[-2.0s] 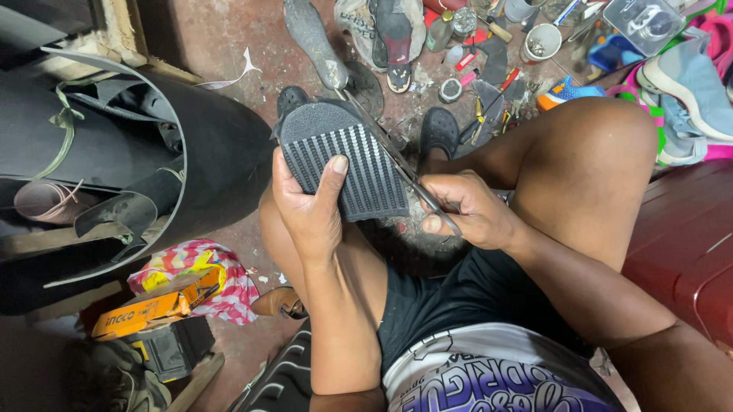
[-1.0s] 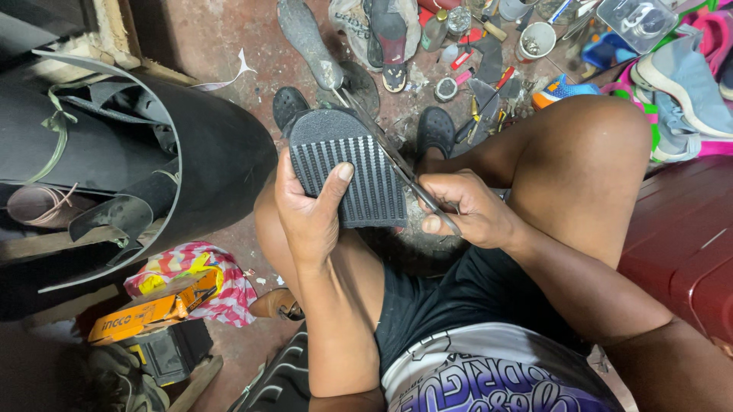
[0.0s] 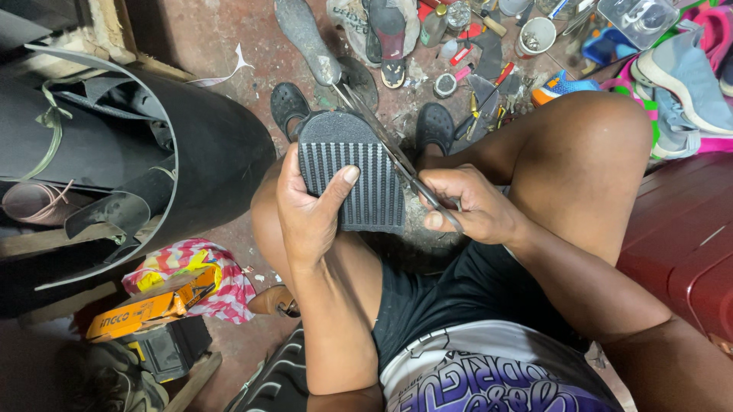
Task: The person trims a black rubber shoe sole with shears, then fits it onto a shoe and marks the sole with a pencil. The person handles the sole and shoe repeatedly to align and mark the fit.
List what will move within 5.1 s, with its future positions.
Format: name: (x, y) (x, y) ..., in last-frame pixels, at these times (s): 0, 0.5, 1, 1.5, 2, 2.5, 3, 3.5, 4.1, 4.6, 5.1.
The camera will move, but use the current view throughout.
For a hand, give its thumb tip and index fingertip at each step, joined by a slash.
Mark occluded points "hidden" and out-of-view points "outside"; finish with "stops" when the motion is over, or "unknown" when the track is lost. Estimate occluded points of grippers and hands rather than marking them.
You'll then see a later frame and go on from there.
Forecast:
black ribbed rubber sole: (349, 172) (348, 174) (359, 182) (361, 187) (363, 188) (378, 189) (385, 175) (382, 159) (372, 155) (363, 155) (358, 163)
large metal shears: (397, 159) (394, 160) (397, 161) (400, 168) (403, 168) (417, 161) (427, 146) (423, 158) (414, 154) (410, 162) (401, 160)
left hand: (354, 169)/(332, 141) (353, 173)/(331, 143) (347, 159)/(343, 148) (352, 162)/(348, 151) (353, 162)/(348, 149) (376, 164)/(370, 154) (381, 149)/(373, 138) (371, 133)/(364, 119) (357, 127)/(351, 112) (344, 130)/(333, 114) (343, 137)/(337, 122)
right hand: (424, 223)/(440, 209) (422, 226)/(441, 210) (431, 227)/(441, 216) (431, 233)/(447, 216) (437, 235)/(455, 220) (461, 227)/(466, 211) (487, 204)/(468, 204) (451, 226)/(455, 214) (437, 209)/(446, 207) (439, 237)/(449, 214) (431, 237)/(446, 217)

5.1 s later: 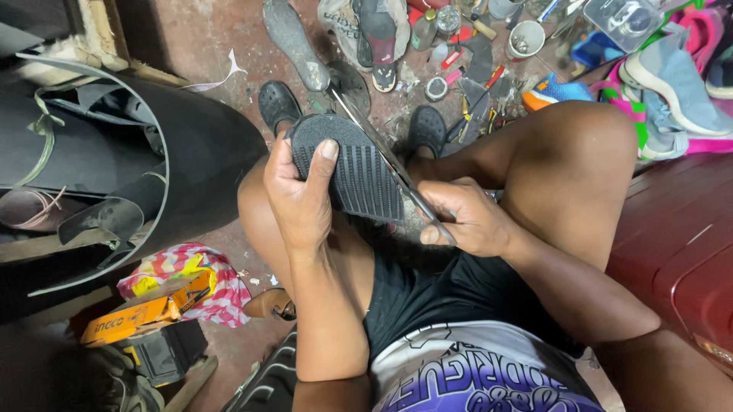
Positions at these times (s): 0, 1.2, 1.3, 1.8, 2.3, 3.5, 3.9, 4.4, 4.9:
black ribbed rubber sole: (346, 168) (395, 208) (393, 207) (408, 144) (393, 149) (305, 167) (308, 167) stops
large metal shears: (389, 164) (458, 97) (497, 90) (474, 86) (474, 84) (375, 165) (380, 164) (385, 163) (386, 163)
left hand: (330, 143)/(324, 127) (404, 189)/(396, 175) (403, 187)/(396, 173) (359, 150)/(353, 153) (411, 190)/(438, 159) (341, 154)/(352, 136) (344, 154)/(363, 145) (343, 155)/(367, 149) (354, 155)/(375, 148)
right hand: (421, 240)/(437, 219) (442, 149)/(444, 154) (461, 135)/(461, 141) (447, 145)/(446, 142) (441, 141)/(439, 138) (391, 227)/(401, 219) (394, 227)/(413, 216) (404, 227)/(408, 217) (402, 228)/(414, 213)

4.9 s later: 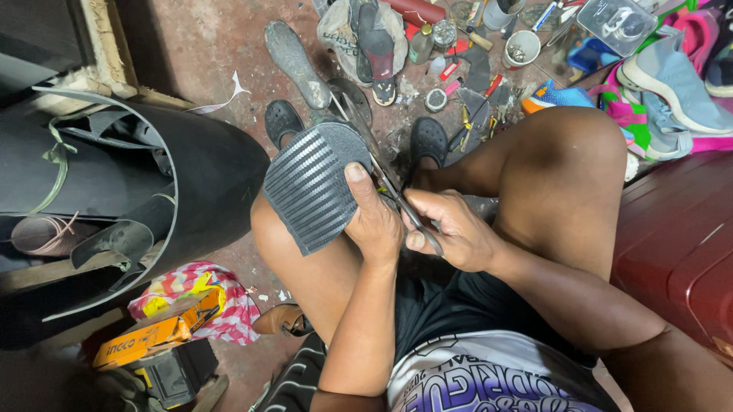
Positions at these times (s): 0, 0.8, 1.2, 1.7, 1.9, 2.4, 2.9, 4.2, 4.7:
black ribbed rubber sole: (315, 184) (317, 182) (316, 180) (325, 179) (325, 179) (324, 177) (329, 177) (320, 178) (314, 175)
large metal shears: (386, 177) (386, 177) (386, 175) (395, 172) (396, 171) (395, 172) (401, 169) (397, 170) (394, 172)
left hand: (354, 171)/(375, 163) (357, 170)/(377, 165) (355, 169)/(372, 161) (367, 168)/(385, 171) (366, 168)/(385, 169) (367, 167)/(383, 167) (374, 170)/(386, 165) (364, 172)/(374, 168) (352, 169)/(358, 162)
right hand: (403, 242)/(416, 226) (407, 241)/(422, 226) (407, 242)/(419, 226) (418, 240)/(430, 224) (417, 240)/(429, 225) (414, 242)/(422, 224) (422, 237)/(434, 221) (419, 238)/(435, 224) (416, 239)/(434, 226)

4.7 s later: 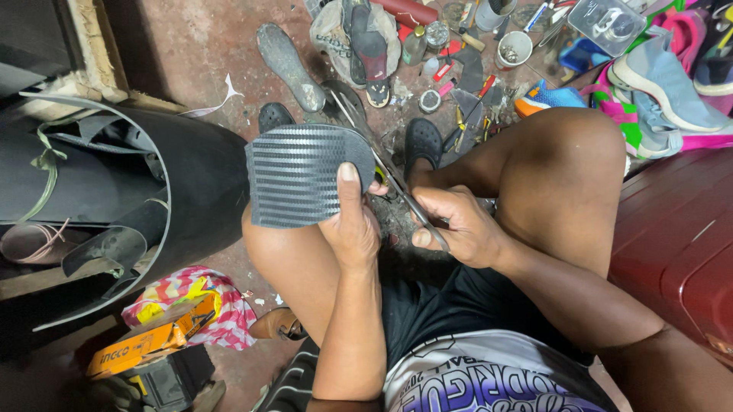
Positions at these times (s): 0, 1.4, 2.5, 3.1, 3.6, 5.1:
black ribbed rubber sole: (308, 175) (306, 172) (301, 165) (297, 167) (298, 164) (307, 158)
left hand: (347, 169)/(352, 162) (358, 182)/(358, 172) (336, 182)/(321, 162) (344, 179)/(321, 162) (350, 182)/(332, 167) (350, 190)/(328, 162)
right hand: (411, 239)/(429, 225) (427, 255)/(438, 231) (420, 258)/(438, 232) (419, 258)/(438, 234) (420, 256)/(435, 230) (425, 249)/(445, 225)

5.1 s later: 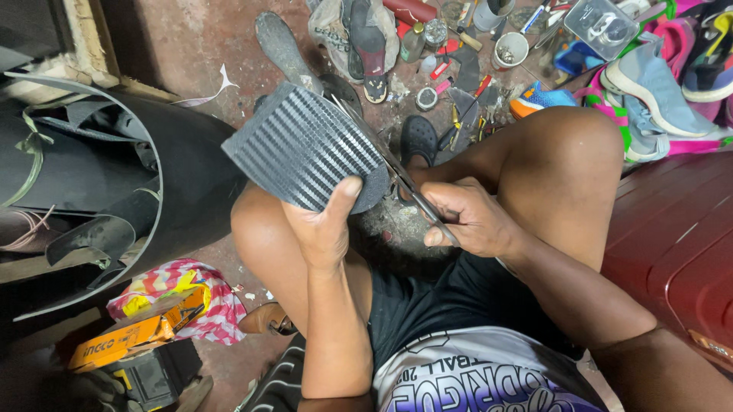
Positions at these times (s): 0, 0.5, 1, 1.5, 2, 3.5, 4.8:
black ribbed rubber sole: (307, 150) (308, 150) (308, 151) (317, 152) (325, 152) (341, 157) (344, 165)
large metal shears: (396, 169) (398, 170) (397, 171) (401, 168) (403, 166) (409, 157) (404, 156)
left hand: (350, 182)/(328, 155) (341, 166)/(320, 147) (339, 166)/(315, 146) (350, 170)/(335, 151) (356, 171)/(344, 154) (371, 179)/(366, 165) (352, 164)/(340, 150)
right hand: (424, 244)/(442, 221) (427, 245)/(441, 223) (427, 248)/(438, 226) (429, 243)/(440, 222) (430, 242)/(442, 220) (436, 231)/(446, 215) (433, 230)/(444, 213)

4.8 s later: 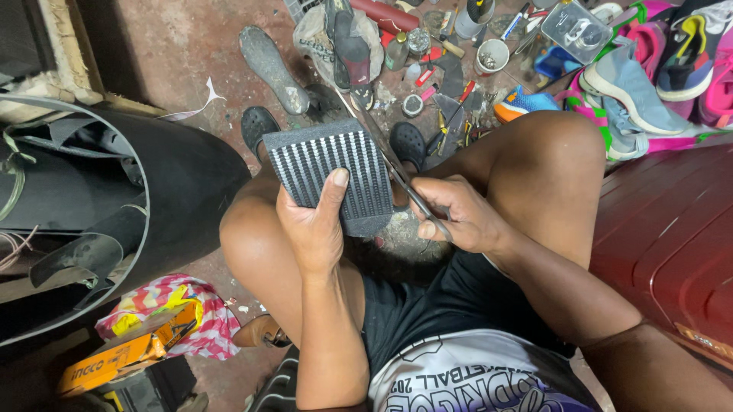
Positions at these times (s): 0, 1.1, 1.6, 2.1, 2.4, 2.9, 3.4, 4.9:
black ribbed rubber sole: (331, 175) (365, 198) (358, 253) (347, 258) (267, 251) (303, 220) (317, 209) (342, 180)
large metal shears: (389, 164) (417, 134) (402, 178) (437, 143) (509, 92) hidden hidden hidden
left hand: (339, 173)/(327, 160) (360, 192)/(351, 171) (339, 237)/(326, 210) (296, 244)/(277, 235) (199, 236)/(197, 233) (263, 207)/(261, 208) (278, 179)/(257, 163) (308, 274)/(277, 280)
right hand: (420, 235)/(431, 218) (401, 208)/(403, 197) (393, 251)/(407, 240) (426, 219)/(435, 207) (493, 128)/(497, 134) (441, 152)/(444, 152) (430, 142)/(431, 134) (370, 186)/(380, 133)

